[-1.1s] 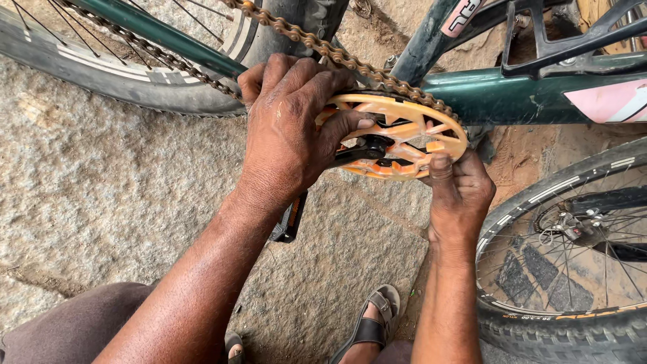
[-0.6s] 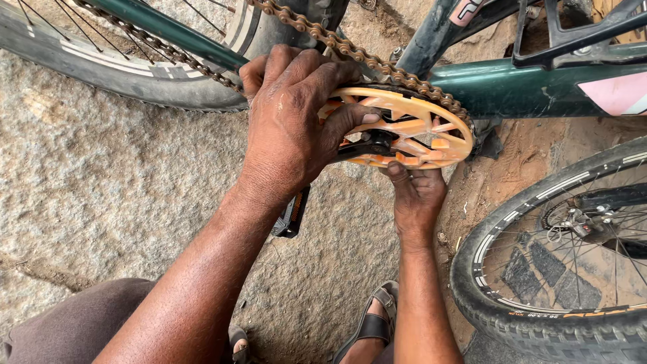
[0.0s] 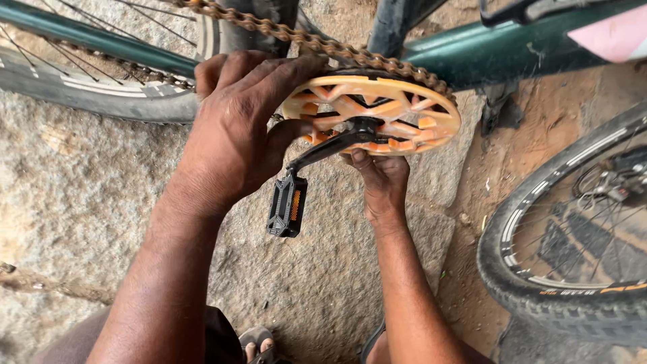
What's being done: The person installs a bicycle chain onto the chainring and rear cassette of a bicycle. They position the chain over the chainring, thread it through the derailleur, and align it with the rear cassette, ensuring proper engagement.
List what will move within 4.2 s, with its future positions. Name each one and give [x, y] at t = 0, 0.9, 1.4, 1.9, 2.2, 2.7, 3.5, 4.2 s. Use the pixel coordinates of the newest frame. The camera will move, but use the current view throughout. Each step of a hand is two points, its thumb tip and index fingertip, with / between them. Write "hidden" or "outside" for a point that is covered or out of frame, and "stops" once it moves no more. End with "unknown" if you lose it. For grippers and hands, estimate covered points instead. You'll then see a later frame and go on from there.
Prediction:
orange chainring with guard: [370, 115] [372, 116] [374, 115] [370, 113] [367, 113] [365, 113] [374, 116] [339, 106]
black pedal on crank arm: [287, 206] [299, 209] [363, 221] [370, 222] [376, 223] [378, 225] [378, 223] hidden
rusty bicycle chain: [318, 43] [315, 44] [318, 44] [317, 45] [319, 48] [316, 47] [237, 21] outside
left hand: [308, 119]/[315, 62] [311, 116]/[301, 62] [305, 123]/[291, 68] [322, 109]/[297, 69] [312, 117]/[296, 71] [290, 120]/[282, 56] [305, 132]/[291, 60] [303, 106]/[295, 69]
right hand: [357, 152]/[359, 136] [369, 152]/[370, 140] [399, 149]/[419, 128] [400, 149]/[420, 129] [399, 149]/[420, 129] [393, 148]/[406, 127] [383, 163]/[417, 127] [354, 107]/[334, 107]

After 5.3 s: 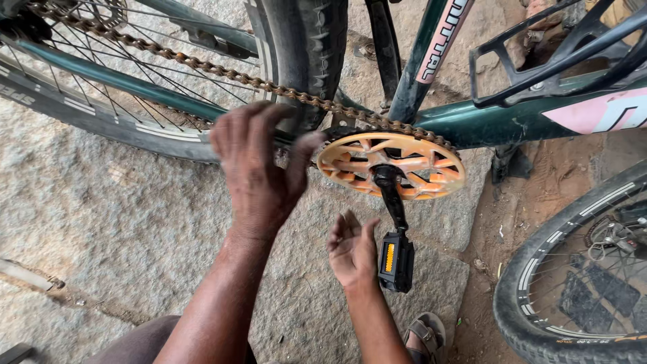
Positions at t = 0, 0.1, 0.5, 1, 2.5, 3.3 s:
orange chainring with guard: [390, 165] [392, 165] [358, 159] [401, 167] stops
black pedal on crank arm: [395, 262] [395, 261] [438, 209] [387, 261] [393, 262] [393, 262]
rusty bicycle chain: [248, 80] [248, 80] [245, 76] [253, 77] [268, 87] [268, 87]
left hand: [321, 137]/[288, 105] [260, 103]/[241, 97] [30, 102]/[58, 94] [42, 78]/[79, 93] [344, 160]/[341, 127] [395, 160]/[348, 143]
right hand: [386, 208]/[356, 204] [401, 231]/[371, 225] [462, 191]/[394, 156] [413, 247]/[403, 239] [447, 183]/[441, 164] [437, 173]/[437, 169]

